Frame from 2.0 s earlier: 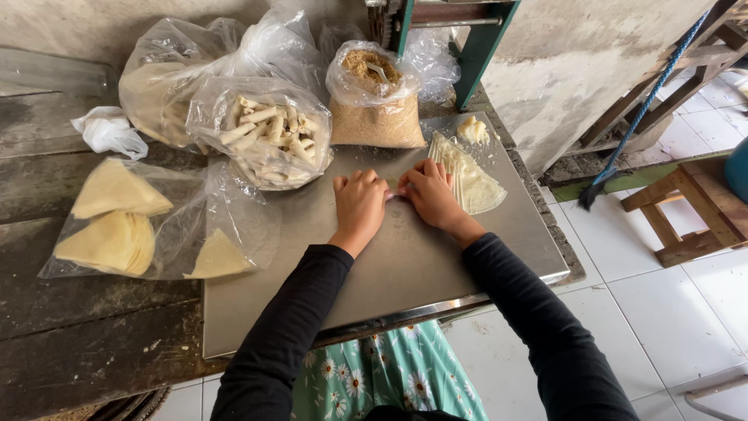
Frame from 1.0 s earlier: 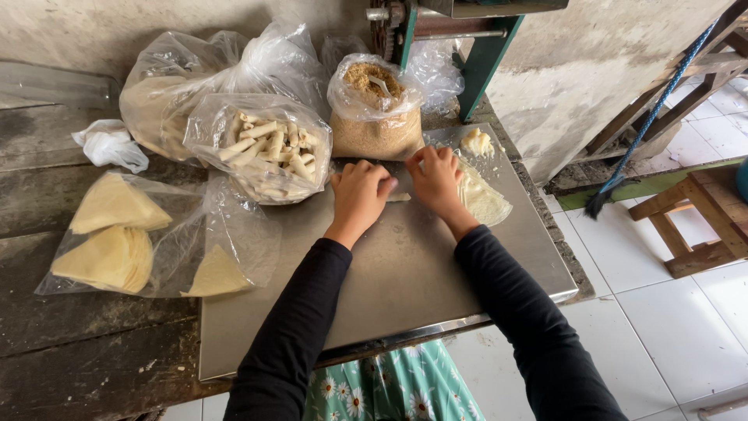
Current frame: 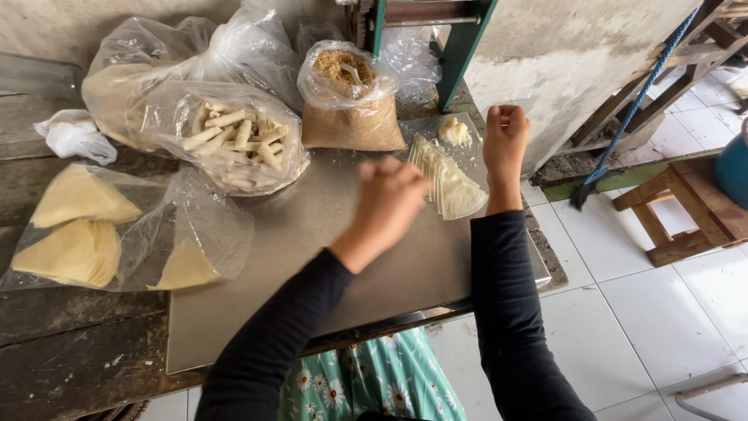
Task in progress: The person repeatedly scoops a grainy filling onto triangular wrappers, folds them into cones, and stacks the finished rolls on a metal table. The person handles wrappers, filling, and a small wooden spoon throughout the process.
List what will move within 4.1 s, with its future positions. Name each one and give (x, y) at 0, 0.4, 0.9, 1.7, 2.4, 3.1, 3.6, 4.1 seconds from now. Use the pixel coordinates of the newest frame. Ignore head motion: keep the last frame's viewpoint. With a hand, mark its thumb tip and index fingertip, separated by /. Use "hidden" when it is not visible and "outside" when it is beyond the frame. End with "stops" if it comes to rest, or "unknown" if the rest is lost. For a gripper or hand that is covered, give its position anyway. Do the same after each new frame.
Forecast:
triangular pastry wrapper: (464, 196) (471, 194) (486, 139) (371, 213) (364, 212) (356, 208) stops
small wooden spoon: (352, 74) (352, 74) (352, 74) (352, 74) (343, 57) (363, 55) (369, 54) (395, 145)
left hand: (421, 198)/(425, 190) (445, 196)/(450, 194) (449, 236)/(436, 196) (374, 226)/(345, 210) (362, 225)/(346, 215) (347, 214)/(342, 206) (337, 210)/(335, 203) (340, 214)/(338, 204)
right hand: (494, 106)/(492, 114) (467, 174)/(461, 163) (487, 126)/(489, 127) (392, 125)/(401, 112) (340, 52)/(337, 41) (369, 25)/(370, 34) (395, 35)/(384, 40) (432, 129)/(418, 134)

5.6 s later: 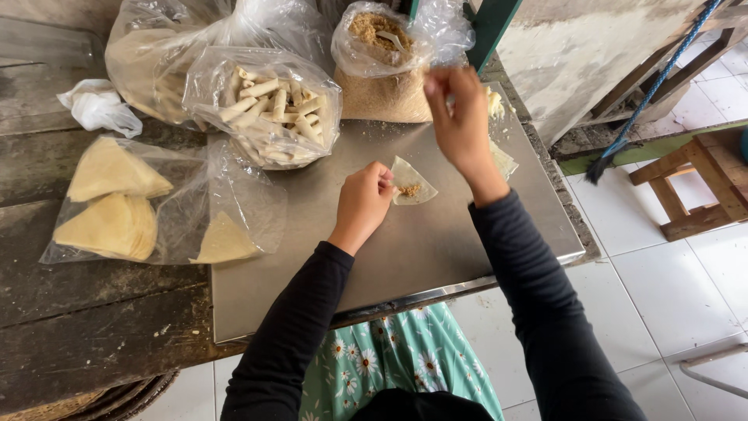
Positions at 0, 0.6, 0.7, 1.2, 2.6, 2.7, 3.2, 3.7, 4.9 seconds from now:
right hand: (431, 83)/(431, 82) (430, 192)/(437, 189) (430, 190)/(436, 186) (430, 184)/(436, 183) (407, 183)/(411, 178) (412, 186)/(413, 182) (408, 183)/(415, 178) (410, 177)/(412, 172) (410, 170)/(413, 166)

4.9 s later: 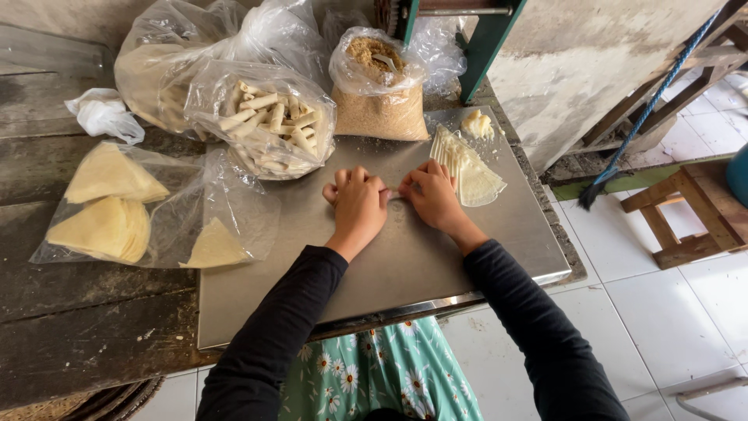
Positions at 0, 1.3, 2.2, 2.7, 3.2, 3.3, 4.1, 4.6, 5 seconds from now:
triangular pastry wrapper: (394, 193) (309, 108) hidden hidden hidden hidden hidden hidden hidden
triangular pastry wrapper: hidden hidden hidden (491, 194) (498, 153) (506, 145) (411, 195) (405, 202) (399, 202)
left hand: (387, 194)/(382, 194) (304, 121)/(292, 119) (450, 186)/(449, 185) (472, 196)/(478, 198) (479, 184)/(480, 167) (470, 196)/(473, 179) (392, 201)/(381, 199) (385, 201)/(378, 200) (379, 203)/(377, 199)
right hand: (401, 189)/(405, 186) (410, 152)/(421, 150) (468, 199)/(471, 193) (486, 182)/(492, 180) (511, 142)/(512, 142) (517, 130)/(515, 132) (430, 135)/(432, 135) (398, 69)/(400, 54) (395, 29)/(395, 32)

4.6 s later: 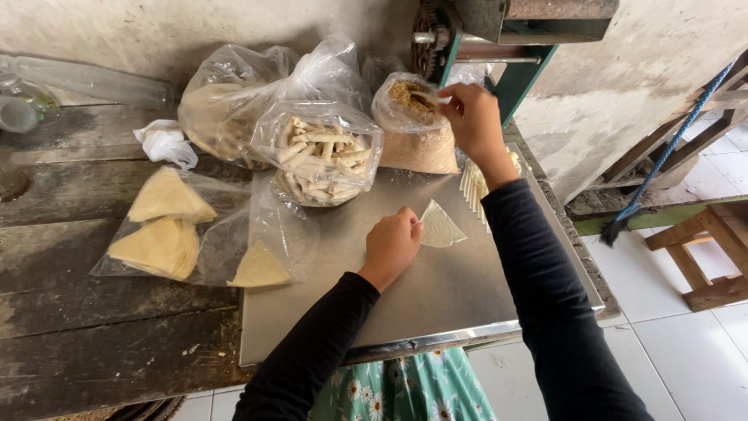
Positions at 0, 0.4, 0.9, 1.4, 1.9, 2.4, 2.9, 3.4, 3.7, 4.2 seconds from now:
small wooden spoon: (425, 99) (423, 88) (437, 82) (452, 200) (445, 230) (458, 238) (459, 82) (419, 98) stops
left hand: (420, 225)/(413, 224) (414, 227)/(413, 224) (419, 229)/(411, 221) (412, 228)/(411, 220) (414, 229)/(412, 221) (419, 230)/(415, 224) (417, 228)/(417, 221) (427, 233)/(423, 220) (429, 237)/(427, 231) (433, 240)/(431, 236)
right hand: (438, 105)/(441, 92) (437, 70)/(435, 72) (474, 70)/(463, 76) (489, 184)/(478, 189) (472, 231)/(466, 226) (483, 251)/(479, 241) (484, 106)/(481, 98) (452, 210)/(456, 203) (458, 236)/(464, 234) (446, 237)/(448, 222)

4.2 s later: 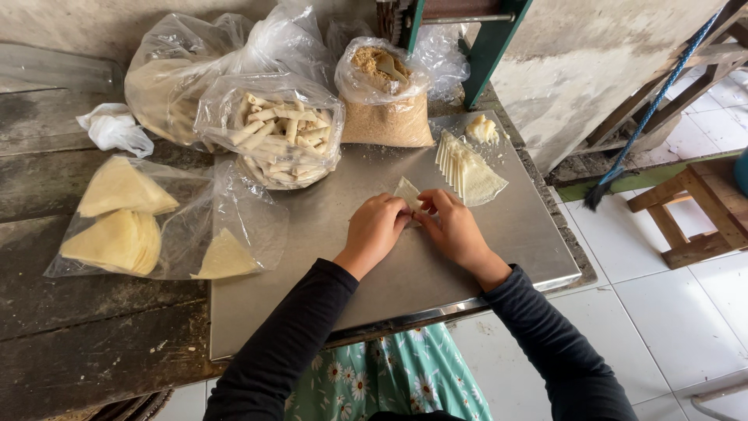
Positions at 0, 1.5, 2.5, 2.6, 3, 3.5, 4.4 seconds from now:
triangular pastry wrapper: (409, 200) (409, 205) (410, 195) (409, 195) (409, 193) (409, 195) (409, 179)
left hand: (408, 217)/(405, 213) (409, 210)/(403, 212) (412, 204)/(401, 205) (410, 203)/(399, 202) (407, 194)/(401, 193) (407, 198)/(400, 199) (416, 190)/(403, 182)
right hand: (420, 213)/(422, 198) (414, 215)/(413, 210) (415, 200)/(423, 197) (413, 201)/(424, 197) (416, 198)/(419, 193) (417, 198)/(419, 193) (423, 143)/(431, 146)

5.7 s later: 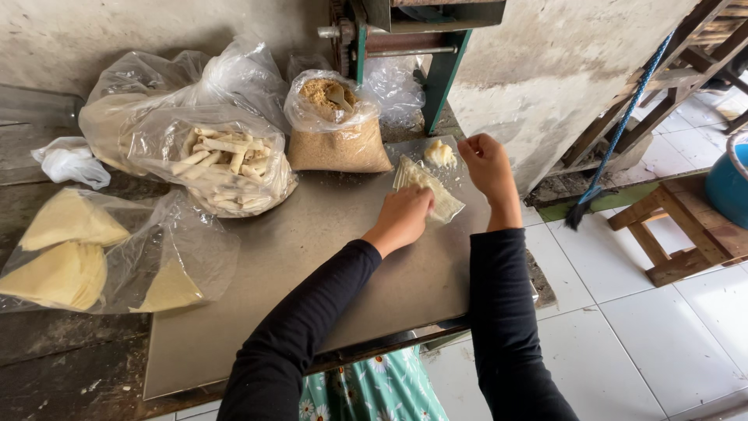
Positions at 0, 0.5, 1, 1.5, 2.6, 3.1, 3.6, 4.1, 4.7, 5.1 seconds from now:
triangular pastry wrapper: (444, 202) (434, 169) (344, 215) (350, 221) (343, 227) stops
small wooden spoon: (339, 98) (339, 98) (339, 98) (339, 98) (338, 102) (326, 78) (320, 88) (340, 91) (356, 88) (378, 172)
left hand: (421, 209)/(427, 209) (393, 180)/(390, 171) (322, 216)/(318, 214) (338, 236)/(320, 230) (326, 230)/(321, 229) (328, 230)/(320, 228) (328, 231)/(321, 227) stops
right hand: (459, 143)/(462, 148) (443, 159)/(441, 154) (349, 229)/(347, 225) (350, 123)/(363, 108) (339, 86)/(350, 89) (320, 52)/(334, 57) (300, 76)/(295, 76) (340, 62)/(340, 71) (383, 70)/(372, 78) (407, 157)/(393, 163)

